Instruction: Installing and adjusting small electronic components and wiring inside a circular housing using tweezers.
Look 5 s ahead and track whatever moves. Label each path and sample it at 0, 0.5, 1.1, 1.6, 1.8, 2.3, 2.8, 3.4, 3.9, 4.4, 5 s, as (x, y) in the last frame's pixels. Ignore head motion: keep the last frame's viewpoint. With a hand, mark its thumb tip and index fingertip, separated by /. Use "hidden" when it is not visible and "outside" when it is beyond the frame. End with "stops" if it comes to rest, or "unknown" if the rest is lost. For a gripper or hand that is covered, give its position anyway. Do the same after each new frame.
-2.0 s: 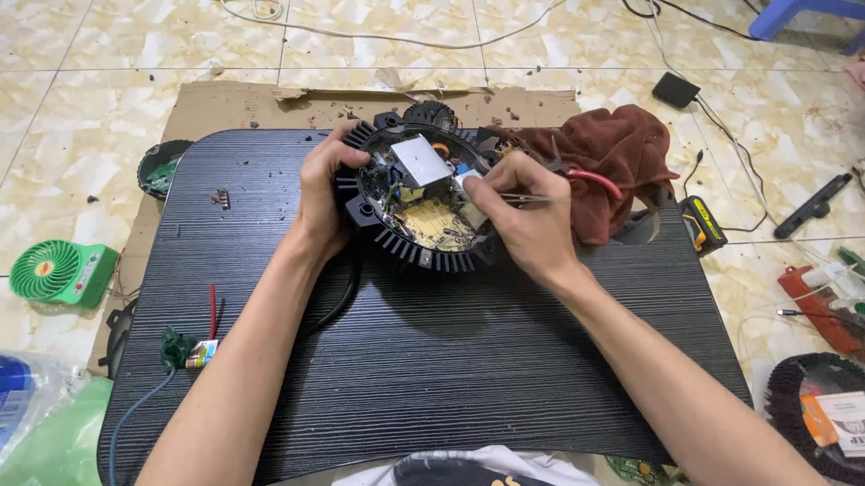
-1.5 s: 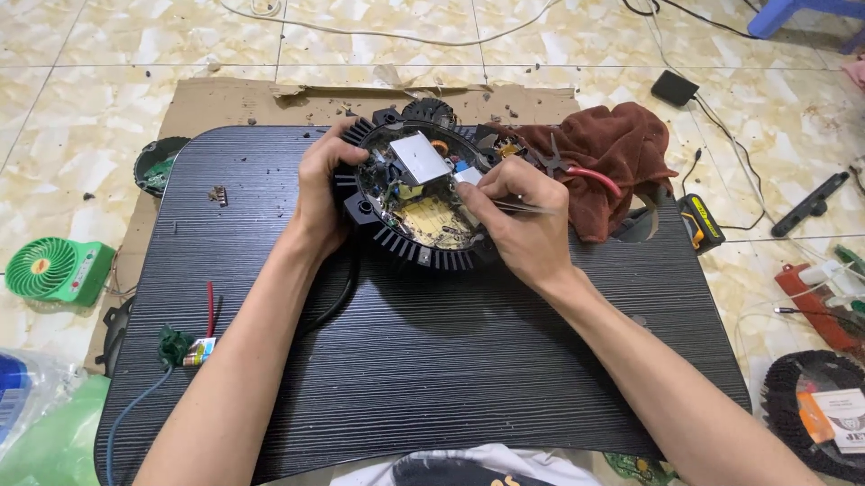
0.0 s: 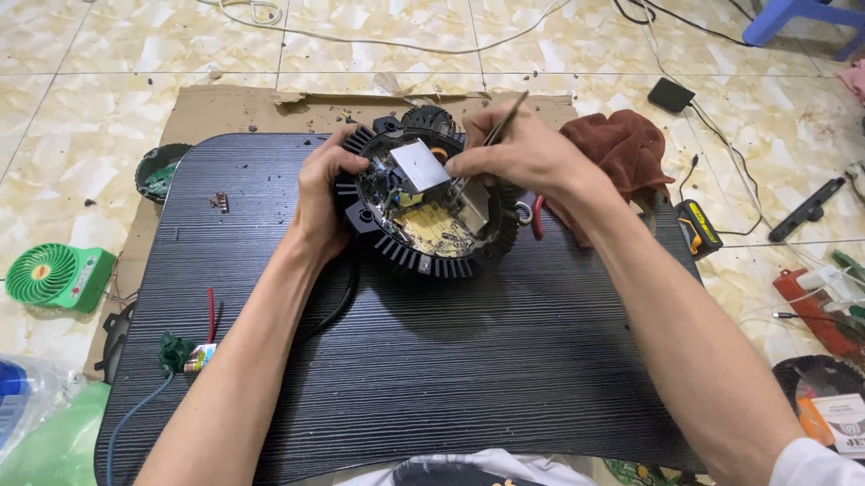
metal tweezers: (492, 139) (474, 129) (509, 204) (503, 207) (505, 207) (500, 209) (485, 131) (505, 185) (495, 164) (469, 125) (506, 203)
right hand: (448, 177)/(474, 173) (441, 172)/(475, 154) (459, 186)/(481, 207) (452, 186)/(479, 215) (453, 186)/(478, 213) (452, 186)/(481, 219) (453, 163)/(472, 156) (455, 182)/(480, 192) (454, 173)/(474, 185) (445, 159)/(470, 140) (454, 189)/(475, 203)

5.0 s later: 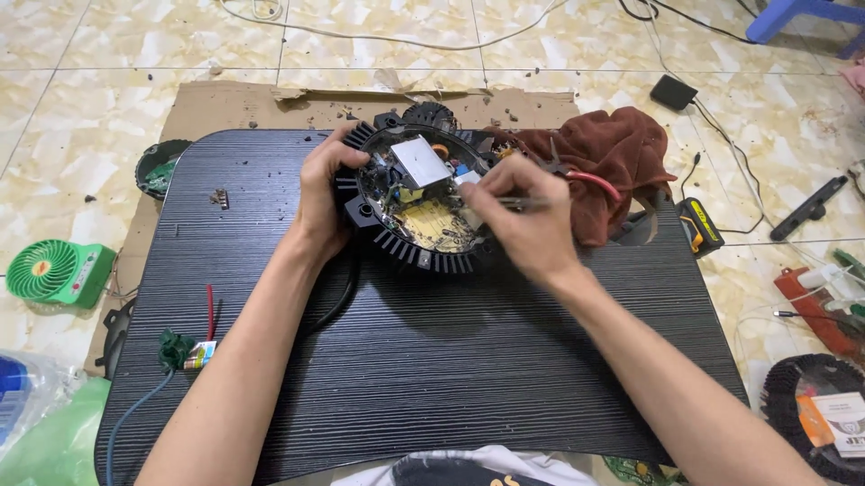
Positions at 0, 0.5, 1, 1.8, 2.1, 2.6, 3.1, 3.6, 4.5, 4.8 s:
metal tweezers: (507, 201) (503, 202) (507, 197) (504, 200) (508, 175) (504, 192) (503, 174) (499, 202) (507, 192) (499, 206)

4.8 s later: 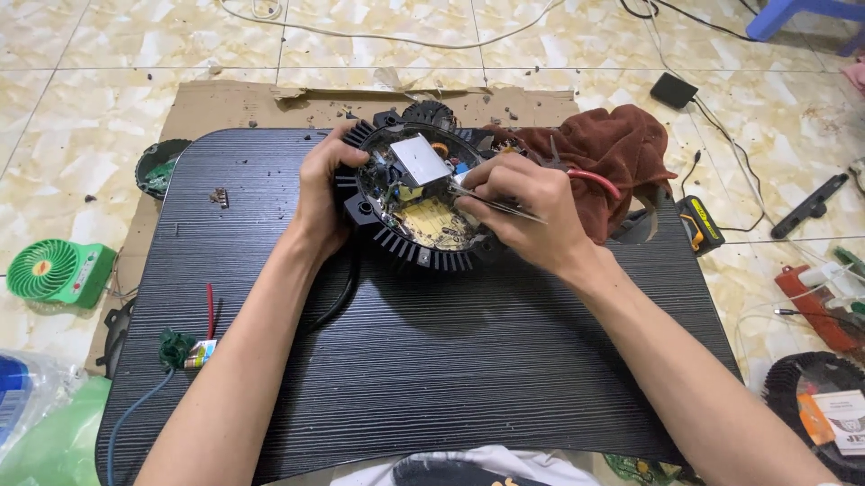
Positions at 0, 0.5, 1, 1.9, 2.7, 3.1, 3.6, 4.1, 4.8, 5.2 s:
metal tweezers: (497, 204) (501, 162) (496, 204) (497, 198) (501, 190) (506, 172) (502, 197) (502, 174) (499, 159) (498, 199)
right hand: (458, 197)/(483, 205) (461, 190)/(481, 190) (458, 200)/(486, 211) (455, 197)/(483, 208) (458, 193)/(482, 199) (472, 195)/(486, 187) (459, 198)/(480, 203) (467, 195)/(479, 188) (464, 197)/(472, 188) (457, 198)/(477, 202)

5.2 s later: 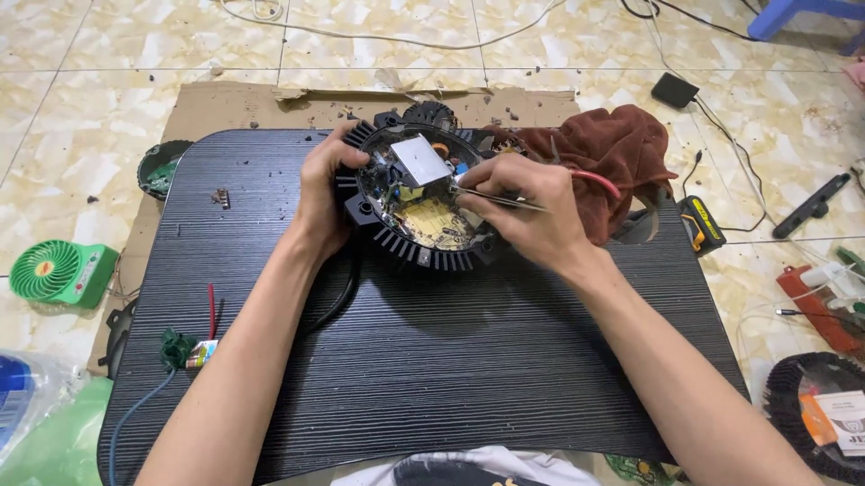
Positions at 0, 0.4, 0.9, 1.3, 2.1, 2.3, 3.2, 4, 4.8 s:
metal tweezers: (499, 198) (500, 157) (498, 198) (501, 180) (502, 199) (501, 171) (506, 179) (503, 197) (502, 203)

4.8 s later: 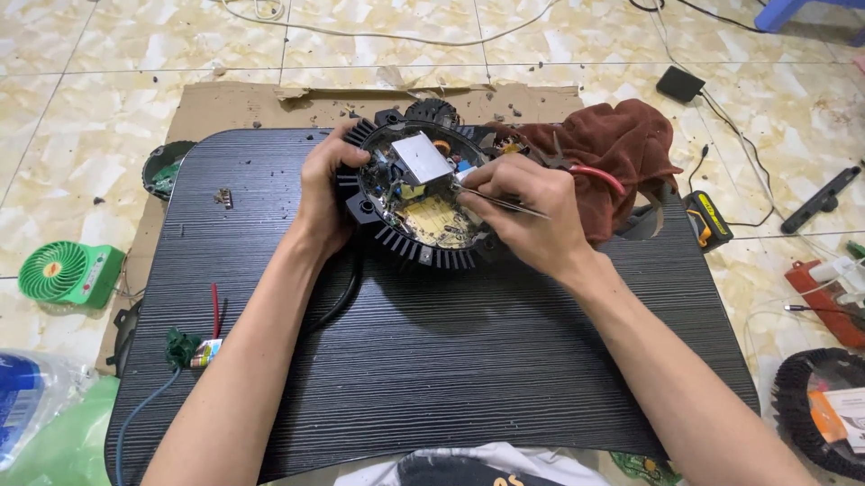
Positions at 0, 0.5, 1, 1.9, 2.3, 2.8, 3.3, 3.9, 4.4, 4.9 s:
metal tweezers: (501, 201) (507, 185) (506, 174) (506, 163) (504, 190) (507, 190) (502, 148) (510, 189) (509, 204) (512, 193)
right hand: (458, 196)/(481, 206) (468, 196)/(484, 192) (465, 185)/(478, 190) (468, 190)/(480, 188) (465, 193)/(480, 199) (467, 197)/(484, 198) (461, 193)/(471, 185) (470, 197)/(480, 184) (469, 204)/(479, 193) (470, 199)/(482, 186)

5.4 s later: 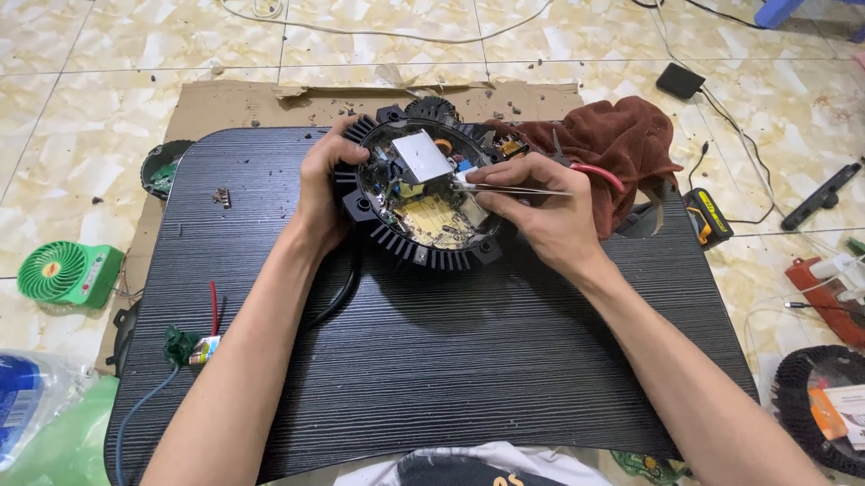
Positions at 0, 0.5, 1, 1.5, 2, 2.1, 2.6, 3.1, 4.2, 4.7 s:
metal tweezers: (514, 189) (510, 174) (510, 181) (501, 152) (507, 194) (507, 187) (507, 187) (504, 151) (507, 196) (509, 161)
right hand: (468, 198)/(481, 182) (472, 190)/(480, 175) (465, 202)/(475, 183) (466, 190)/(467, 169) (463, 200)/(475, 190) (464, 195)/(474, 184) (464, 197)/(477, 182) (465, 190)/(468, 168) (463, 199)/(475, 191) (466, 188)/(472, 167)

